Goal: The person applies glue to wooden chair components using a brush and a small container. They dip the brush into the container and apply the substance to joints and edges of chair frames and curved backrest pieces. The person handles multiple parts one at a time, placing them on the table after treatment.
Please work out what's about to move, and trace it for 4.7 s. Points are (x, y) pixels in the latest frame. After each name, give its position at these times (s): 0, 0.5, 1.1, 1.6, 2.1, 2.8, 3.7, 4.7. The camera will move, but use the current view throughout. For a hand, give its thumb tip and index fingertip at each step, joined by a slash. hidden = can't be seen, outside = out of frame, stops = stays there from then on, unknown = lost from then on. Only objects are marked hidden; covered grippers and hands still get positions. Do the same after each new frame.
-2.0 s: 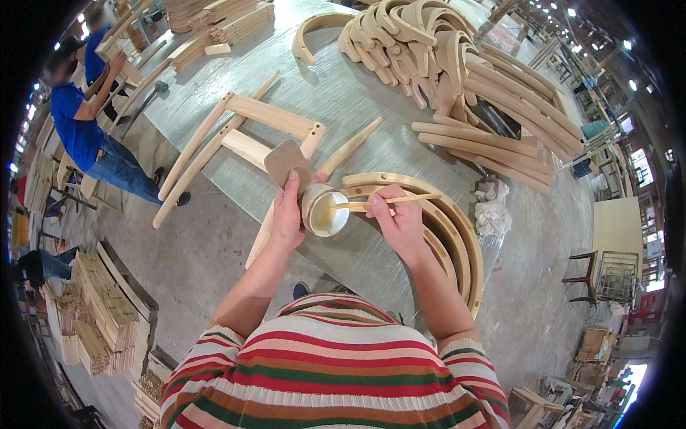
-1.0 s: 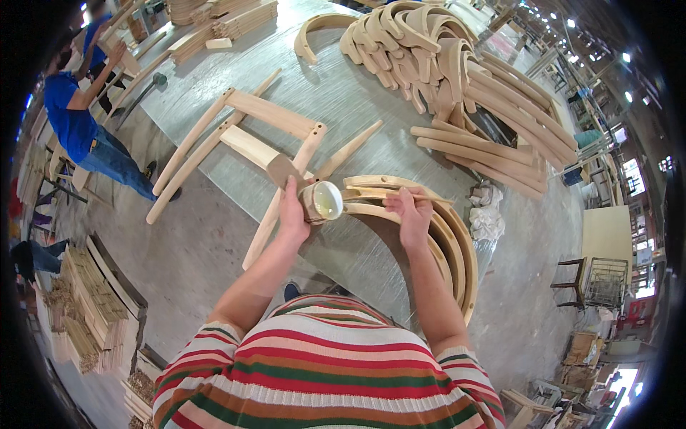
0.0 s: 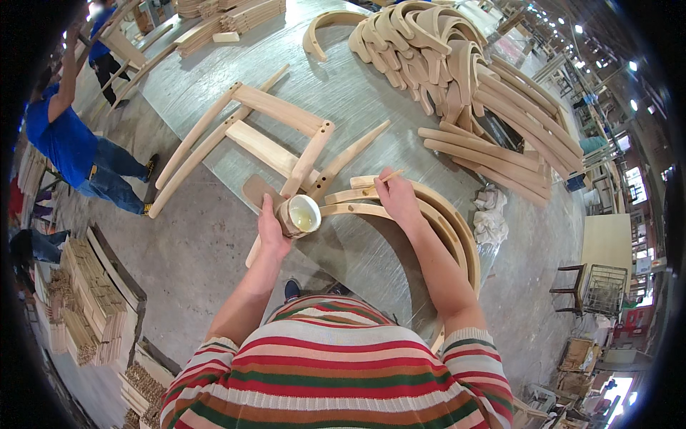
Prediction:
glue cup with wooden handle: (290, 213) (303, 210) (304, 204) (318, 203) (279, 208) (274, 211) (395, 240) (435, 264)
thin wooden glue brush: (386, 179) (401, 184) (374, 213) (392, 213) (373, 201) (369, 201) (455, 276) (471, 296)
left hand: (266, 195)/(279, 192) (280, 189)/(293, 184) (276, 180)/(293, 172) (295, 180)/(309, 176) (250, 193)/(264, 186) (249, 194)/(263, 189) (381, 211)/(394, 204) (430, 237)/(438, 235)
right hand: (377, 180)/(384, 182) (386, 182)/(388, 185) (383, 209)/(380, 209) (400, 207)/(393, 213) (365, 202)/(371, 204) (361, 201)/(368, 206) (456, 276)/(456, 274) (476, 294)/(471, 300)

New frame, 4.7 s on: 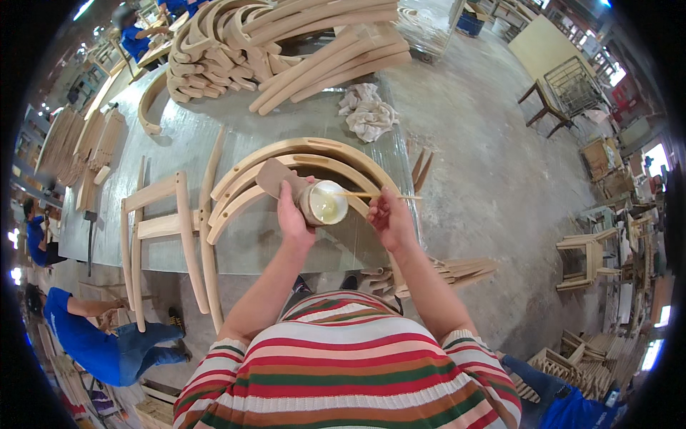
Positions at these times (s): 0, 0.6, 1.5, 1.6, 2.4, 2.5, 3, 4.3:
glue cup with wooden handle: (314, 198) (306, 203) (302, 210) (302, 211) (288, 215) (292, 214) (307, 211) (305, 210)
thin wooden glue brush: (381, 195) (377, 194) (435, 183) (433, 183) (407, 169) (408, 170) (411, 178) (429, 188)
left hand: (282, 184)/(296, 174) (271, 186)/(286, 172) (274, 195)/(290, 188) (273, 197)/(289, 190) (259, 204)/(274, 193) (263, 202)/(277, 192) (274, 194)/(290, 182) (274, 196)/(290, 188)
right hand: (386, 189)/(384, 199) (375, 188)/(374, 195) (426, 181)/(429, 186) (423, 183)/(428, 187) (402, 180)/(409, 181) (403, 179)/(410, 180) (392, 180)/(398, 186) (418, 186)/(422, 191)

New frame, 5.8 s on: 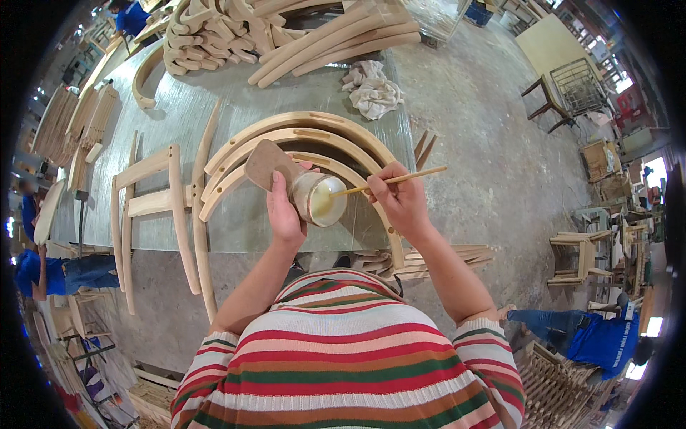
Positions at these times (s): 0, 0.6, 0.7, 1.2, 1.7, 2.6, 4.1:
glue cup with wooden handle: (310, 193) (313, 190) (319, 192) (286, 193) (283, 194) (282, 178) (285, 123)
thin wooden glue brush: (389, 181) (379, 189) (378, 191) (434, 215) (412, 228) (410, 223) (351, 135)
left hand: (272, 174)/(290, 157) (275, 173)/(294, 162) (282, 172)/(300, 161) (252, 180)/(269, 169) (248, 184)/(265, 172) (249, 162)/(268, 152) (258, 105)/(276, 103)
right hand: (373, 179)/(377, 184) (388, 182)/(387, 185) (389, 183)/(386, 189) (422, 211)/(427, 216) (399, 227)/(408, 228) (400, 219)/(407, 223) (361, 130)/(359, 136)

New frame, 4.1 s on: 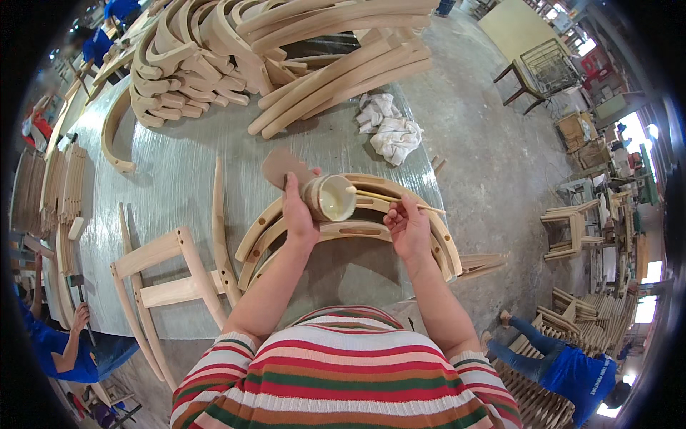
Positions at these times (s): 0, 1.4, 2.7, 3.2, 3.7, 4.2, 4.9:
glue cup with wooden handle: (322, 193) (286, 194) (281, 200) (297, 200) (292, 208) (300, 197) (309, 197)
thin wooden glue brush: (397, 201) (385, 174) (407, 177) (391, 203) (407, 216) (381, 208) (392, 216)
left hand: (287, 175)/(303, 167) (250, 183)/(266, 172) (244, 189)/(259, 175) (251, 180)/(273, 162) (229, 203)/(256, 158) (254, 181)/(274, 162) (269, 176)/(291, 161)
right hand: (407, 194)/(405, 200) (375, 175)/(382, 179) (400, 176)/(407, 179) (377, 207)/(377, 203) (404, 216)/(399, 213) (396, 202)/(392, 204) (389, 213)/(390, 213)

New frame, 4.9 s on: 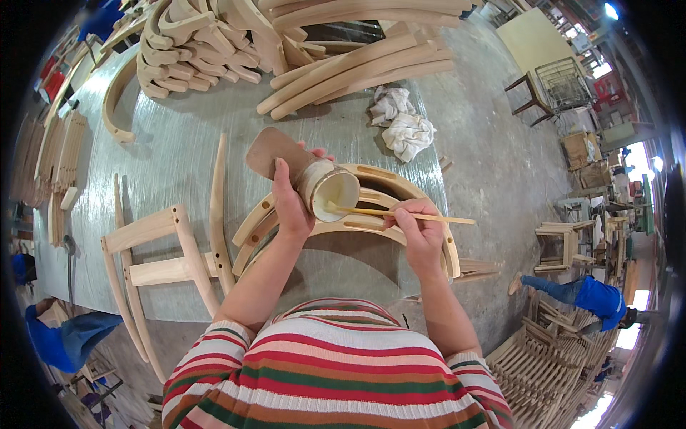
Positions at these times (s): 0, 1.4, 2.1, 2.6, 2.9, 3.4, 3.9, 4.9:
glue cup with wooden handle: (317, 186) (304, 183) (287, 180) (284, 177) (283, 177) (287, 178) (279, 180) (290, 188)
thin wooden glue brush: (402, 214) (408, 207) (423, 214) (407, 210) (404, 215) (404, 214) (407, 215) (392, 209)
left hand: (278, 159)/(302, 146) (264, 167)/(282, 155) (246, 170)/(264, 156) (244, 165)/(261, 152) (245, 164)/(262, 150) (247, 165)/(266, 152) (239, 169)/(257, 154) (247, 173)/(266, 157)
right hand: (399, 211)/(400, 212) (416, 201)/(414, 207) (418, 206)/(416, 210) (393, 204)/(394, 209) (390, 209)/(393, 209) (396, 207)/(400, 210) (392, 211)/(397, 213) (386, 207)/(392, 206)

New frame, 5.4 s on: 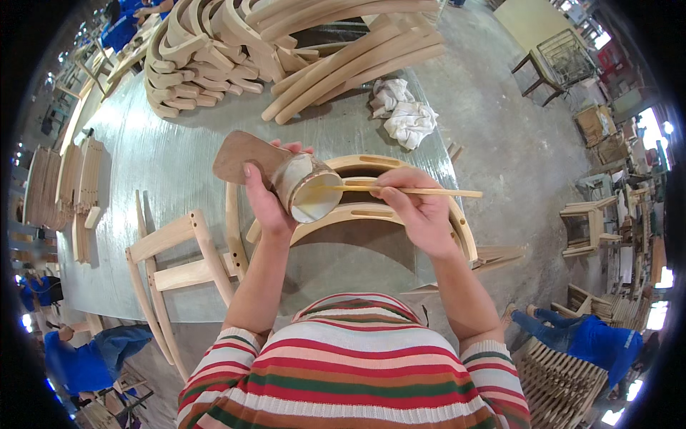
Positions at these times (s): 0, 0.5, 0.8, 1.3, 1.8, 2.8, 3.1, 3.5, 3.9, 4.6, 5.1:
glue cup with wooden handle: (296, 183) (268, 193) (269, 201) (265, 198) (284, 179) (290, 194) (283, 195) (285, 193) (288, 190) (291, 189) (284, 190)
thin wooden glue brush: (399, 190) (409, 207) (405, 221) (389, 215) (380, 196) (406, 219) (431, 238) (426, 233) (413, 241) (410, 236) (408, 239)
left hand: (239, 165)/(275, 143) (181, 208)/(221, 139) (175, 240)/(211, 153) (187, 255)/(193, 162) (229, 175)/(254, 148) (250, 186)/(268, 173) (245, 187)/(263, 173) (246, 184)/(263, 171) (246, 181)/(265, 168) (248, 178)/(267, 164) (242, 183)/(261, 167)
right hand: (386, 195)/(386, 191) (387, 209)/(394, 204) (395, 221)/(398, 219) (390, 214)/(388, 212) (390, 192)/(387, 189) (405, 219)/(405, 218) (420, 238)/(422, 233) (415, 232)/(417, 228) (401, 237)/(403, 234) stops

